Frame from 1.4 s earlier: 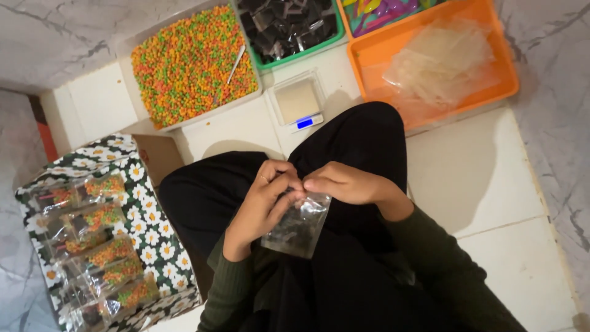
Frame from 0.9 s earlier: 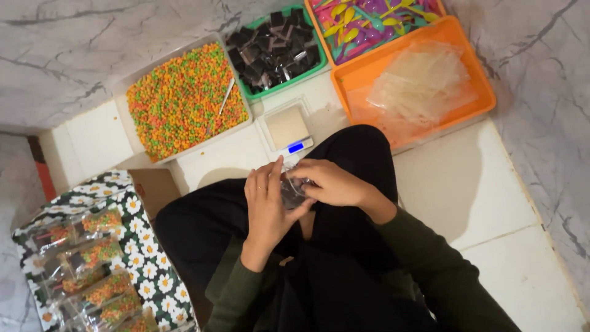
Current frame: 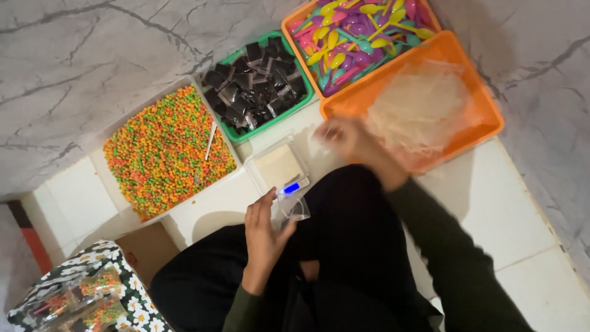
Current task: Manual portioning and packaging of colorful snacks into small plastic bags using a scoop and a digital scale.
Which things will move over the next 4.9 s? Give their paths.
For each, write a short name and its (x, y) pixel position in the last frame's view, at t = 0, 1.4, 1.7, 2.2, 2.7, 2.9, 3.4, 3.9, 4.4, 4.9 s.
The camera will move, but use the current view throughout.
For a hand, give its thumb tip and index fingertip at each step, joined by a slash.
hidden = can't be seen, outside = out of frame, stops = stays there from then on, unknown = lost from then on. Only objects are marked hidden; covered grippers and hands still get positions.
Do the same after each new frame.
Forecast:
clear plastic zip pouch: (291, 208) (244, 255) (251, 278) (250, 282) (158, 238) (153, 224) (157, 218) (156, 219) (149, 204) (161, 168)
small purple plastic spoon: hidden (270, 223) (247, 291) (194, 264) (152, 243) (152, 231) (157, 226) (156, 228) (148, 216) hidden
metal scooping spoon: (208, 149) (208, 149) (208, 149) (208, 149) (208, 149) (222, 143) (216, 131) (205, 154) (192, 146) (145, 144)
left hand: (295, 218)/(275, 187) (271, 262)/(210, 232) (277, 283)/(224, 253) (272, 293)/(236, 259) (181, 234)/(125, 227) (176, 219)/(123, 220) (178, 213)/(128, 216) (177, 213)/(127, 217) (173, 201)/(121, 203) (178, 171)/(135, 167)
right hand: (322, 140)/(317, 138) (290, 208)/(293, 202) (257, 284)/(251, 278) (260, 291)/(259, 288) (235, 156)/(228, 150) (232, 134)/(224, 129) (231, 113)/(229, 116) (216, 138)/(215, 139) (211, 122)/(206, 125) (161, 112)/(159, 117)

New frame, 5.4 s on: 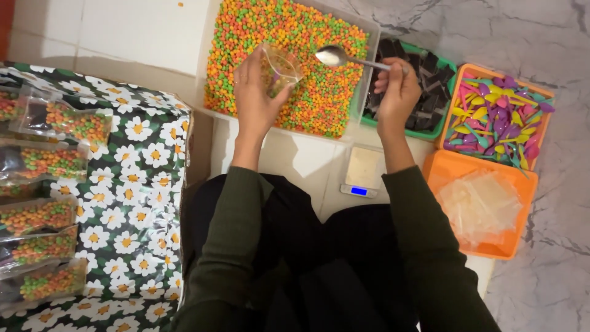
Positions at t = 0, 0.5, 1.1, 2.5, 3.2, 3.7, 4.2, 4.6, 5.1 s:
metal scooping spoon: (358, 61) (313, 91) (352, 64) (331, 81) (332, 57) (311, 105) (319, 86) (348, 58) (354, 64)
right hand: (398, 66)/(386, 62) (341, 91)/(333, 88) (397, 63)/(385, 60) (369, 80)/(359, 77) (373, 64)/(359, 57) (337, 93)/(327, 95) (353, 84)/(345, 80) (395, 54)/(383, 52) (397, 68)/(386, 62)

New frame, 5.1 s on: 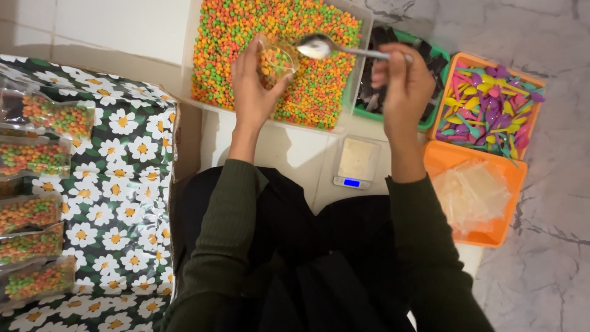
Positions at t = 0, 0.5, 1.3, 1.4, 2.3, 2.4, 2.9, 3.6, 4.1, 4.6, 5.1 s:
clear plastic zip pouch: (276, 61) (284, 76) (359, 142) (362, 153) (372, 145) (363, 139) (350, 137) (350, 137) (350, 137) (360, 144) (323, 122)
metal scooping spoon: (352, 51) (332, 114) hidden hidden (330, 123) stops
left hand: (289, 78)/(259, 38) (301, 98)/(273, 52) (359, 155)/(369, 146) (374, 168)/(384, 164) (274, 154)/(278, 141) (268, 152)/(272, 140) (270, 144)/(276, 133) (265, 158)/(271, 148) (264, 157)/(270, 146) (294, 168)/(300, 153) (334, 157)/(317, 114)
right hand: (396, 55)/(385, 49) (360, 118)/(352, 115) (413, 170)/(415, 172) (406, 184)/(404, 187) (419, 160)/(420, 160) (409, 155)/(409, 154) (391, 155)/(394, 147) (441, 198)/(442, 195) (422, 179)/(425, 173) (389, 152)/(389, 151) (382, 160)/(391, 143)

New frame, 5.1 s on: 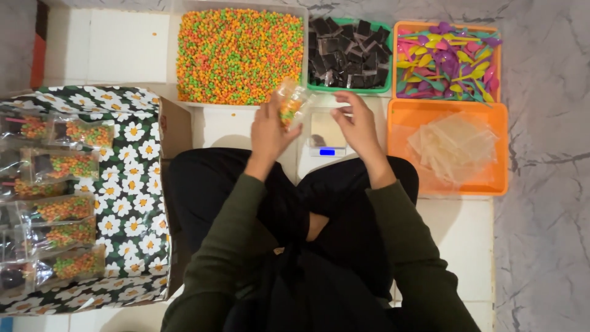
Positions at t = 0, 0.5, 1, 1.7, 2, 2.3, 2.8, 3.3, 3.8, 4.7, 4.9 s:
clear plastic zip pouch: (290, 104) (256, 102) (255, 95) (308, 98) (336, 114) (332, 127) stops
left hand: (302, 126)/(275, 93) (272, 116)/(242, 104) (273, 111)/(236, 87) (318, 129)/(284, 78) (252, 135)/(230, 106) (252, 139)/(237, 115) (250, 137)/(235, 114) (252, 137)/(241, 116) (305, 147)/(296, 134) stops
right hand: (334, 112)/(336, 95) (358, 131)/(358, 122) (345, 117)/(344, 107) (341, 94)/(340, 91) (371, 113)/(372, 113) (365, 127)/(365, 126) (369, 128)/(373, 122) (371, 128)/(374, 123) (368, 127)/(371, 121) (356, 128)/(361, 121) (357, 128)/(362, 121)

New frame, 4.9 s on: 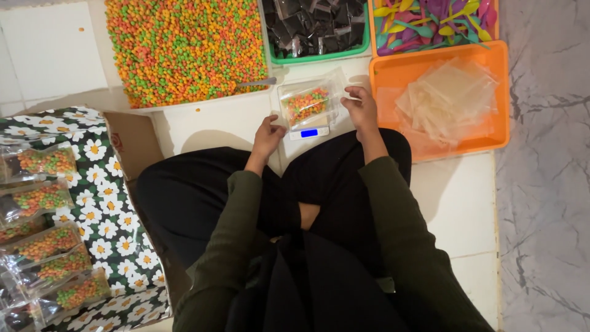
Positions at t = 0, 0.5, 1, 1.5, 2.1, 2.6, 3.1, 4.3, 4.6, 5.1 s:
clear plastic zip pouch: (310, 101) (310, 101) (310, 101) (312, 98) (261, 116) (258, 112) (263, 98) (274, 184) (277, 185) (270, 194)
small purple plastic spoon: hidden hidden hidden hidden (257, 106) (251, 102) (254, 93) hidden hidden hidden
dark chocolate sauce sachet: hidden hidden hidden hidden hidden hidden (290, 30) (278, 181) (281, 176) (273, 189)
left hand: (284, 128)/(276, 117) (267, 122)/(253, 114) (257, 127)/(245, 120) (288, 130)/(265, 96) (273, 127)/(237, 84) (267, 121)/(231, 83) (276, 116)/(231, 69) (257, 178)/(263, 178) (254, 183)/(262, 180) (249, 190)/(255, 183)
right hand: (340, 99)/(346, 89) (340, 97)/(346, 87) (340, 98)/(345, 89) (338, 97)/(337, 96) (305, 22)/(305, 12) (293, 24)/(294, 9) (297, 27)/(298, 26) (282, 175)/(291, 171) (289, 167)/(293, 162) (275, 184)/(278, 180)

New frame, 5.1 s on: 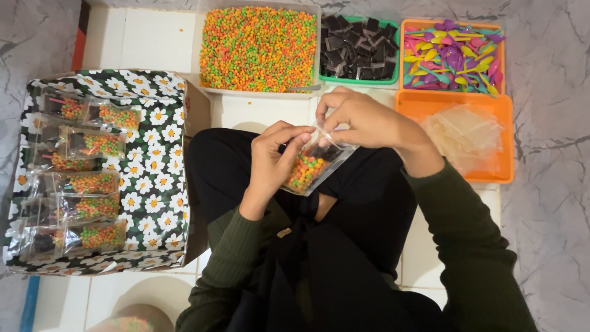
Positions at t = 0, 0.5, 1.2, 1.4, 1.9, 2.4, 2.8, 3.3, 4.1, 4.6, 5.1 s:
clear plastic zip pouch: (313, 163) (311, 161) (313, 174) (312, 179) (310, 188) (304, 183) (308, 166) (295, 166) (113, 233) (110, 228) (106, 241)
dark chocolate sauce sachet: (323, 148) (315, 145) (317, 158) (317, 163) (313, 171) (308, 168) (311, 150) (299, 151) (104, 229) (100, 227) (94, 241)
left hand: (308, 135)/(314, 130) (294, 138)/(301, 135) (317, 151)/(316, 144) (319, 151)/(318, 145) (306, 159)/(305, 158) (304, 158)/(303, 156) (310, 170)/(303, 157) (297, 184)/(291, 163) (125, 231)/(108, 238) (123, 238)/(113, 243) (125, 251)/(111, 257)
right hand: (325, 142)/(327, 142) (331, 144)/(325, 130) (322, 147)/(333, 130) (318, 152)/(320, 147) (311, 158)/(312, 157) (307, 159)/(307, 154) (314, 138)/(316, 138) (303, 139)/(305, 135) unknown

